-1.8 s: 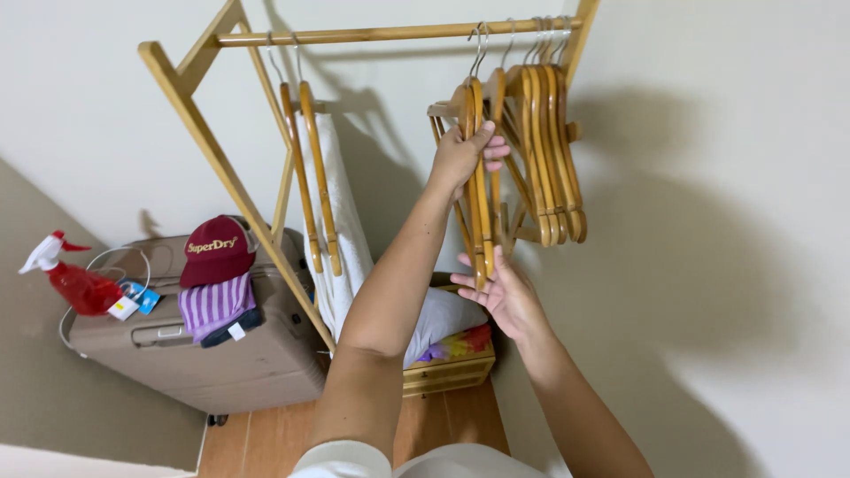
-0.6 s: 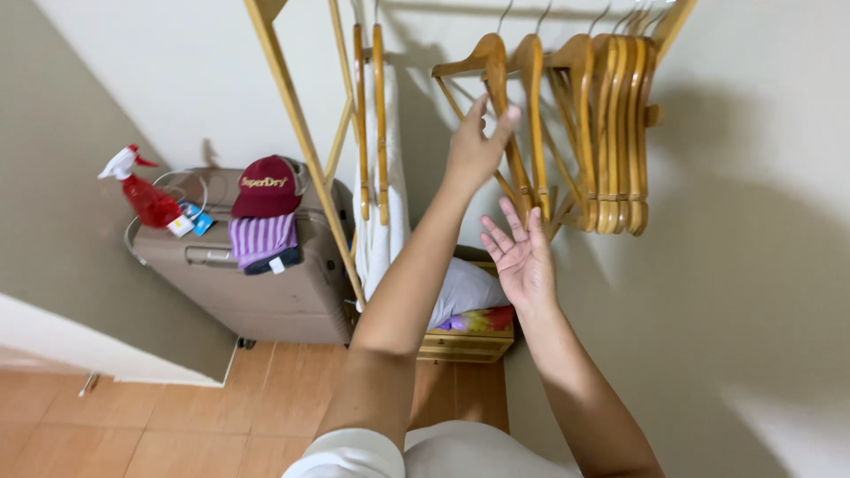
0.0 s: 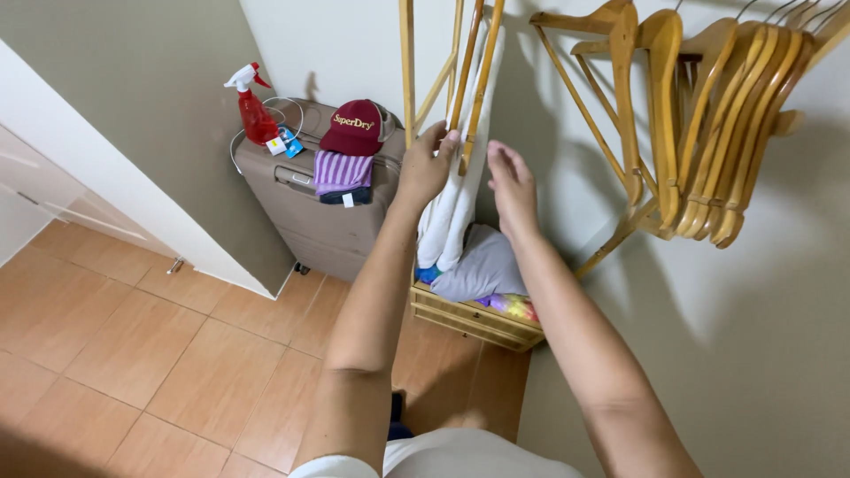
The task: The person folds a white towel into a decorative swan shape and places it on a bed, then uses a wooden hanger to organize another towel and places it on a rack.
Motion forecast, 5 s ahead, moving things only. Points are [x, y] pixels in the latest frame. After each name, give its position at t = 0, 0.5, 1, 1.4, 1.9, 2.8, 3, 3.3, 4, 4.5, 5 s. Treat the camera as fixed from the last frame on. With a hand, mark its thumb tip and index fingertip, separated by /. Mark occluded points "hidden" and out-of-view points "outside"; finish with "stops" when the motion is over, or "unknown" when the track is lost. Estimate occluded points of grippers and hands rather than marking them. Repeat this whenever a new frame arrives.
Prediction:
wooden hanger: [486, 66] [404, 18] [421, 7] [454, 32] [375, 178] outside outside hidden hidden outside outside
white towel: [465, 186] [393, 164] [404, 100] [411, 99] [362, 312] outside outside outside hidden hidden hidden
left hand: [455, 134]/[440, 122] [437, 115]/[440, 107] [432, 112]/[424, 106] [426, 145]/[422, 125] [390, 227]/[393, 211] outside outside outside unknown
right hand: [492, 153]/[490, 145] [442, 121]/[444, 120] [478, 128]/[477, 127] [526, 112]/[528, 108] [515, 294]/[510, 269] outside outside outside unknown

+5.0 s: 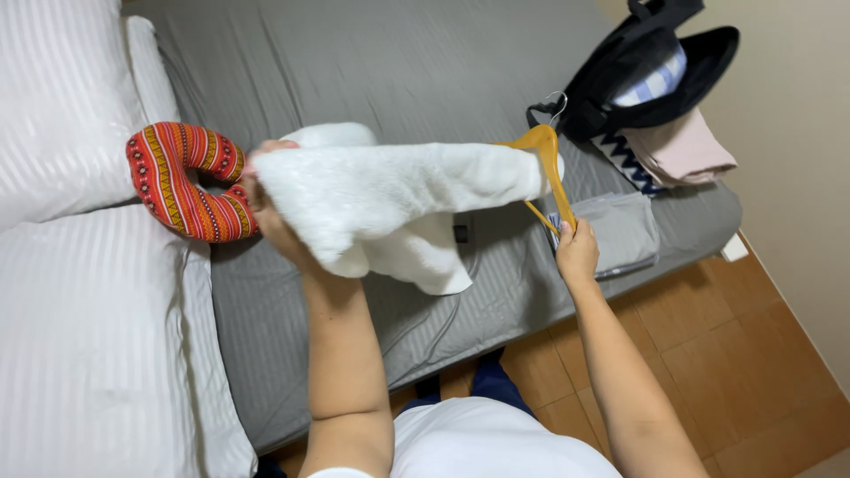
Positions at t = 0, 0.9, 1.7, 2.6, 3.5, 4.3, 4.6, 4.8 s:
wooden hanger: [542, 157] [548, 65] [532, 118] stops
white towel: [385, 206] [465, 238] [461, 203] [397, 207] [415, 199] [408, 221] [406, 230] [403, 231]
left hand: [269, 173]/[276, 161] [499, 296]/[481, 299] [481, 209]/[481, 209] [376, 126]/[392, 127] [297, 138]/[309, 140] [459, 176]/[431, 161] [419, 160]/[415, 153] [409, 148]/[412, 135]
right hand: [565, 222]/[573, 222] [566, 118]/[573, 118] [485, 195]/[473, 200] [413, 171]/[417, 158] [515, 116]/[495, 112] [439, 129]/[435, 140] [430, 153]/[435, 142] [425, 159]/[423, 137]

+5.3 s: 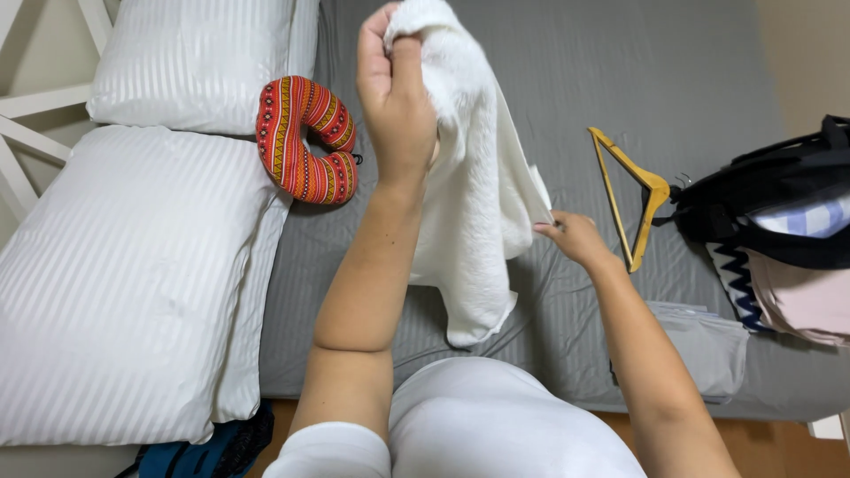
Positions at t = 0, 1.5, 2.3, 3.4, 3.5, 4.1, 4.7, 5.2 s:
white towel: [471, 186] [475, 210] [473, 226] [519, 277] [526, 276] [647, 298] [716, 291] [608, 300]
left hand: [417, 40]/[421, 18] [477, 254]/[477, 247] [509, 183]/[508, 178] [571, 266]/[578, 257] [576, 279]/[583, 267] [666, 271]/[642, 251] [709, 273]/[693, 261] [590, 263]/[579, 265]
right hand: [535, 231]/[542, 219] [521, 221]/[520, 218] [560, 258]/[573, 249] [631, 306]/[620, 292] [641, 315]/[631, 304] outside/[839, 250] outside [798, 208]/[781, 198]

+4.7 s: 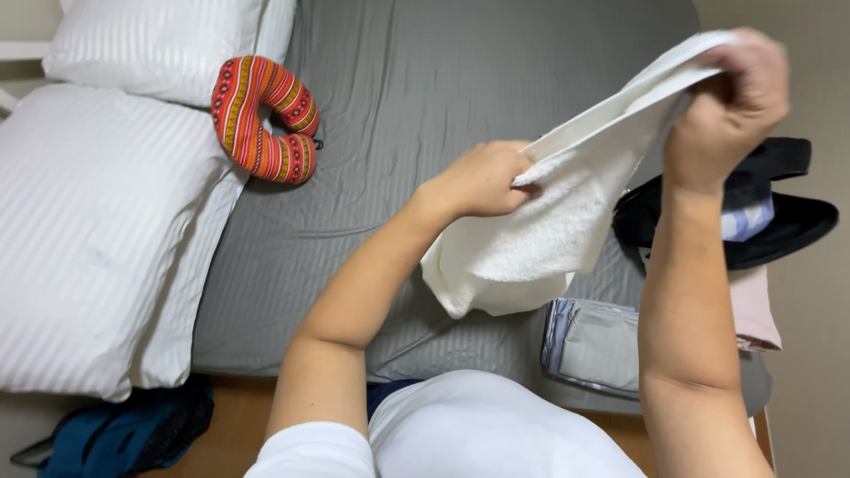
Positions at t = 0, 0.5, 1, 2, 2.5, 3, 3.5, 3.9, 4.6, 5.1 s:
white towel: [545, 212] [494, 249] [517, 255] [435, 279] [435, 277] [449, 341] [423, 393] [387, 289] [429, 220] [441, 207]
left hand: [537, 194]/[530, 187] [482, 216]/[476, 220] [484, 248]/[479, 247] [441, 240]/[439, 234] [370, 276]/[368, 260] [313, 256]/[310, 256] [295, 236]/[265, 263] [316, 151]/[303, 146] [416, 146]/[415, 130] [494, 258]/[495, 253]
right hand: [712, 71]/[704, 57] [648, 169]/[632, 158] [662, 175]/[647, 165] [449, 258]/[445, 233] [506, 239]/[511, 226] [631, 335]/[650, 338] [541, 393]/[562, 380] [490, 312]/[500, 303] [535, 208]/[540, 197] [553, 243]/[552, 248]

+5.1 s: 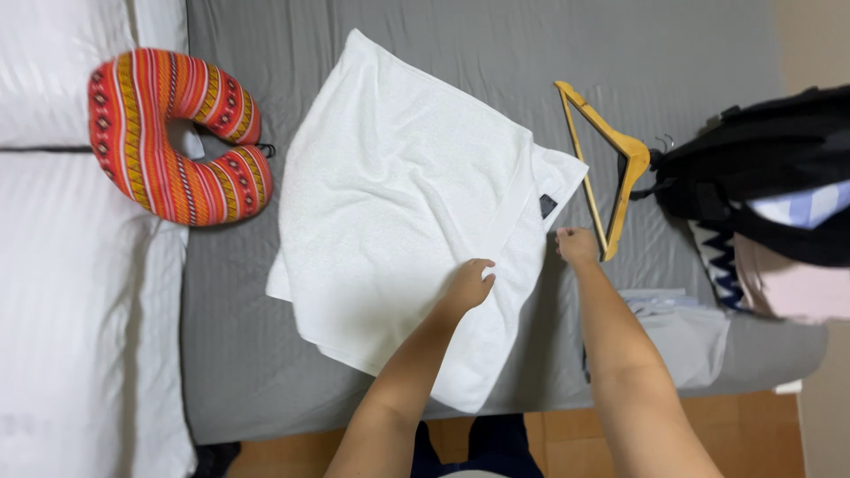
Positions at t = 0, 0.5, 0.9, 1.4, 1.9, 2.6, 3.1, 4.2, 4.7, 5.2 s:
white towel: [418, 219] [403, 211] [400, 217] [403, 238] [426, 248] [435, 271] [435, 259] [367, 293] [365, 252] [345, 198]
left hand: [493, 277]/[493, 267] [505, 291]/[485, 263] [497, 319]/[485, 294] [391, 367]/[363, 360] [385, 364]/[358, 359] [354, 328]/[343, 328] [302, 305]/[301, 308] [451, 416]/[448, 380] [368, 330]/[372, 308] [328, 232]/[335, 218]
right hand: [559, 232]/[557, 237] [529, 194]/[538, 197] [560, 190]/[567, 187] [468, 353]/[474, 341] [463, 404]/[466, 392] [548, 418]/[528, 418] [543, 416]/[527, 413] [466, 374]/[461, 358] [466, 304]/[475, 280] [456, 238]/[457, 223]

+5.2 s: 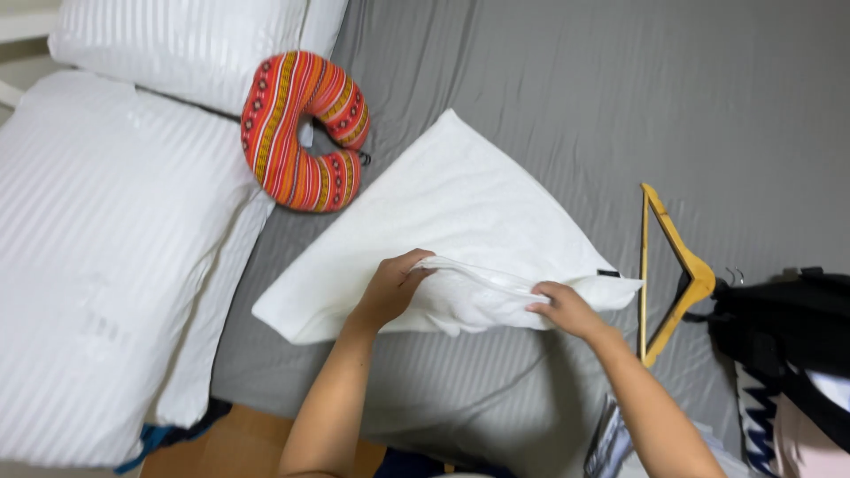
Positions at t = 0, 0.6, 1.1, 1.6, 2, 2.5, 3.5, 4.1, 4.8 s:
white towel: [445, 239] [459, 218] [460, 227] [450, 318] [439, 329] [432, 331] [458, 320] [458, 311] [462, 308]
left hand: [428, 270]/[438, 260] [414, 238]/[404, 229] [376, 280]/[376, 280] [346, 379]/[348, 390] [280, 378]/[262, 365] [302, 373]/[299, 360] [481, 410]/[484, 381] [484, 343]/[475, 334] [427, 382]/[427, 359]
right hand: [529, 309]/[534, 294] [532, 258]/[540, 256] [592, 272]/[589, 272] [573, 381]/[591, 390] [402, 388]/[420, 369] [415, 422]/[421, 391] [513, 390]/[502, 374] [559, 395]/[568, 372] [561, 334]/[563, 331]

